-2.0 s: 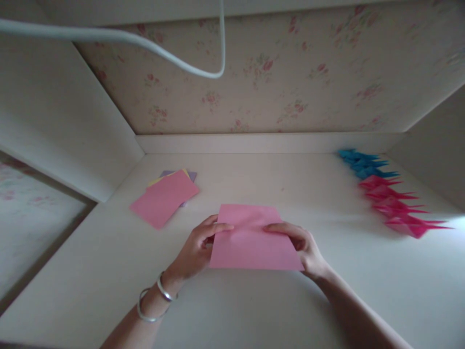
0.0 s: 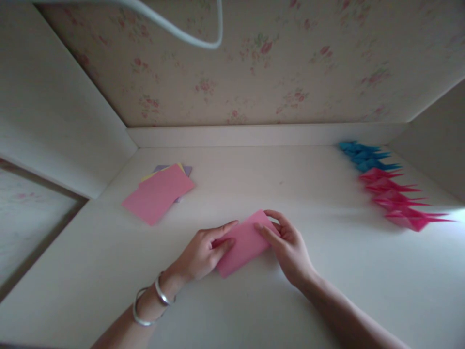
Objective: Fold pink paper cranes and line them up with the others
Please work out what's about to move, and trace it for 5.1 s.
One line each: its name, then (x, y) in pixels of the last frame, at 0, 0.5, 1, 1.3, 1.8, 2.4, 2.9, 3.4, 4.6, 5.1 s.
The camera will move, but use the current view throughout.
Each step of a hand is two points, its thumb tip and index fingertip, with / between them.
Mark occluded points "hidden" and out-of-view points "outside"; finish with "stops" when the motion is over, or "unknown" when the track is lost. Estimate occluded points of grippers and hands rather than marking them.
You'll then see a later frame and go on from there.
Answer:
pink origami paper: (245, 242) (246, 257) (245, 252) (245, 253) (245, 252) (245, 251) (246, 247) (263, 239) stops
left hand: (236, 241)/(239, 223) (244, 248)/(245, 230) (240, 244)/(242, 227) (242, 246)/(245, 227) (242, 245)/(245, 227) (237, 240)/(245, 227) (236, 238)/(245, 228) (256, 230)/(258, 218) (250, 237)/(254, 222) (250, 236)/(256, 221)
right hand: (258, 223)/(260, 215) (255, 229)/(259, 216) (257, 226)/(263, 212) (257, 227)/(263, 213) (256, 228)/(261, 212) (258, 225)/(263, 213) (262, 221)/(265, 213) (275, 210)/(281, 200) (267, 216)/(265, 219) (277, 208)/(274, 224)

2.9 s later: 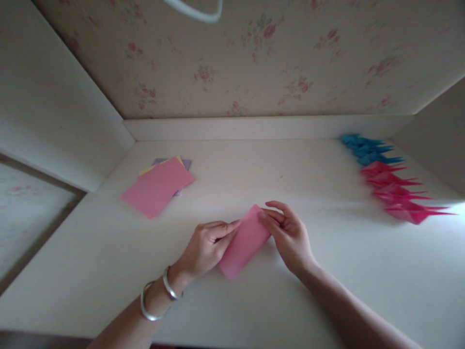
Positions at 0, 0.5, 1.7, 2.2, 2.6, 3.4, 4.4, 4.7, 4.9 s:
pink origami paper: (246, 240) (263, 232) (261, 233) (260, 235) (259, 235) (255, 224) (252, 221) stops
left hand: (236, 232)/(245, 222) (256, 224)/(258, 211) (250, 230)/(254, 216) (250, 229)/(257, 214) (249, 229)/(255, 214) (243, 222)/(247, 211) (238, 218)/(240, 206) (237, 216)/(238, 205) (236, 216)/(236, 205)
right hand: (262, 214)/(265, 206) (276, 204)/(281, 193) (267, 210)/(265, 212) (278, 201)/(274, 218) (282, 200)/(274, 216) (272, 207)/(263, 221) (262, 215)/(255, 233) (259, 217)/(254, 236) (257, 219)/(257, 240)

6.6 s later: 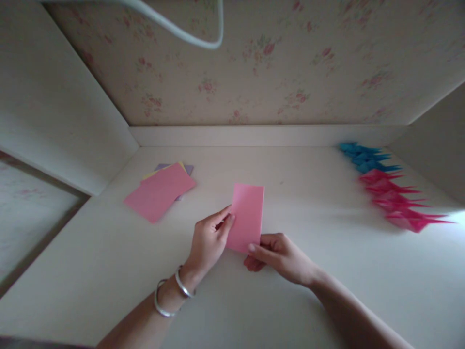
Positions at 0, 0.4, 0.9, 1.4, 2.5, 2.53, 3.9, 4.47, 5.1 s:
pink origami paper: (246, 218) (254, 230) (255, 235) (247, 220) (254, 218) (254, 219) (265, 246) (246, 234) (255, 234)
left hand: (234, 216)/(234, 206) (241, 224)/(247, 212) (242, 227)/(250, 216) (233, 218)/(234, 207) (251, 239)/(244, 205) (251, 240)/(245, 205) (251, 267)/(259, 238) (228, 211)/(220, 196) (221, 209)/(223, 202)
right hand: (247, 245)/(247, 262) (258, 224)/(255, 243) (272, 210)/(269, 221) (251, 236)/(253, 253) (248, 248)/(245, 261) (249, 248)/(245, 261) (285, 206)/(275, 207) (264, 231)/(260, 223) (258, 231)/(262, 243)

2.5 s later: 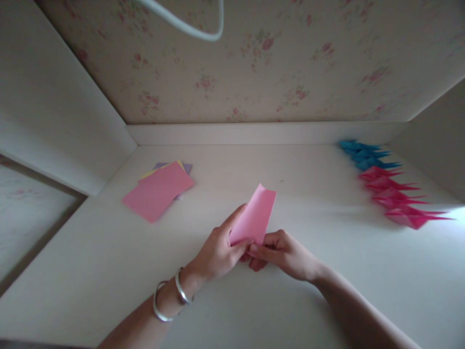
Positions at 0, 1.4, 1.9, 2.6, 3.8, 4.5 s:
pink origami paper: (254, 218) (265, 245) (246, 233) (255, 233) (260, 215) (258, 216)
left hand: (251, 239)/(245, 204) (252, 266)/(259, 237) (227, 210)/(220, 195) (220, 209)/(222, 201) (246, 232)/(248, 237) (248, 228)/(246, 228)
right hand: (249, 248)/(245, 260) (285, 205)/(275, 206) (264, 230)/(260, 222) (258, 230)/(262, 242) (268, 227)/(265, 241) (266, 220)/(266, 237)

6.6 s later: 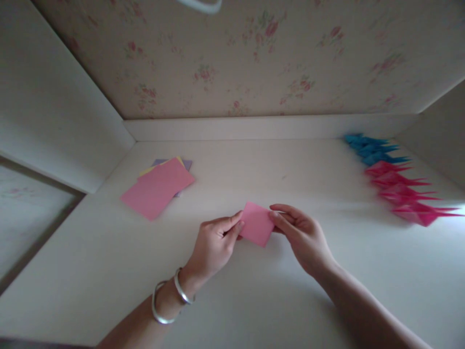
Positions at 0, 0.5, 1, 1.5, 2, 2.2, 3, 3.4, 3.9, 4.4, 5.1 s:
pink origami paper: (257, 224) (257, 222) (253, 217) (253, 215) (249, 212) (250, 213) (257, 221) (260, 222) (261, 225) (263, 217) (252, 223)
left hand: (243, 224)/(247, 212) (242, 222)/(244, 210) (238, 219)/(240, 208) (237, 218)/(239, 208) (233, 215)/(234, 203) (235, 215)/(235, 205) (242, 222)/(243, 210) (244, 224)/(248, 214) (247, 226)/(251, 216) (236, 213)/(244, 213) (262, 241)/(265, 239)
right hand: (271, 212)/(268, 209) (266, 217)/(258, 210) (257, 227)/(251, 230) (255, 235)/(251, 234) (255, 234)/(254, 248) (256, 237)/(260, 254) (265, 219)/(263, 241) (272, 213)/(273, 236) (277, 211)/(274, 231) (283, 205)/(280, 228) (277, 211)/(269, 229)

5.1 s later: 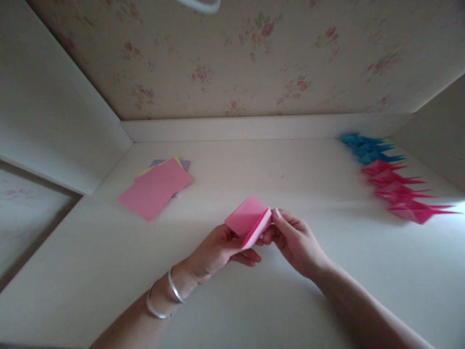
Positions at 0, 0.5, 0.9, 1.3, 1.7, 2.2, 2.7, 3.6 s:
pink origami paper: (249, 222) (243, 217) (241, 215) (241, 213) (241, 210) (243, 212) stops
left hand: (259, 240)/(263, 238) (242, 216)/(243, 226) (241, 215)/(242, 223) (243, 217)/(243, 223) (246, 221)/(248, 223) (249, 224)/(253, 226) (253, 227)/(254, 231) (248, 223)/(250, 228)
right hand: (274, 210)/(266, 228) (271, 227)/(271, 203) (259, 241)/(250, 231) (261, 238)/(257, 232) (265, 225)/(261, 228) (268, 218)/(266, 221) (269, 217)/(267, 223) (270, 215)/(282, 232)

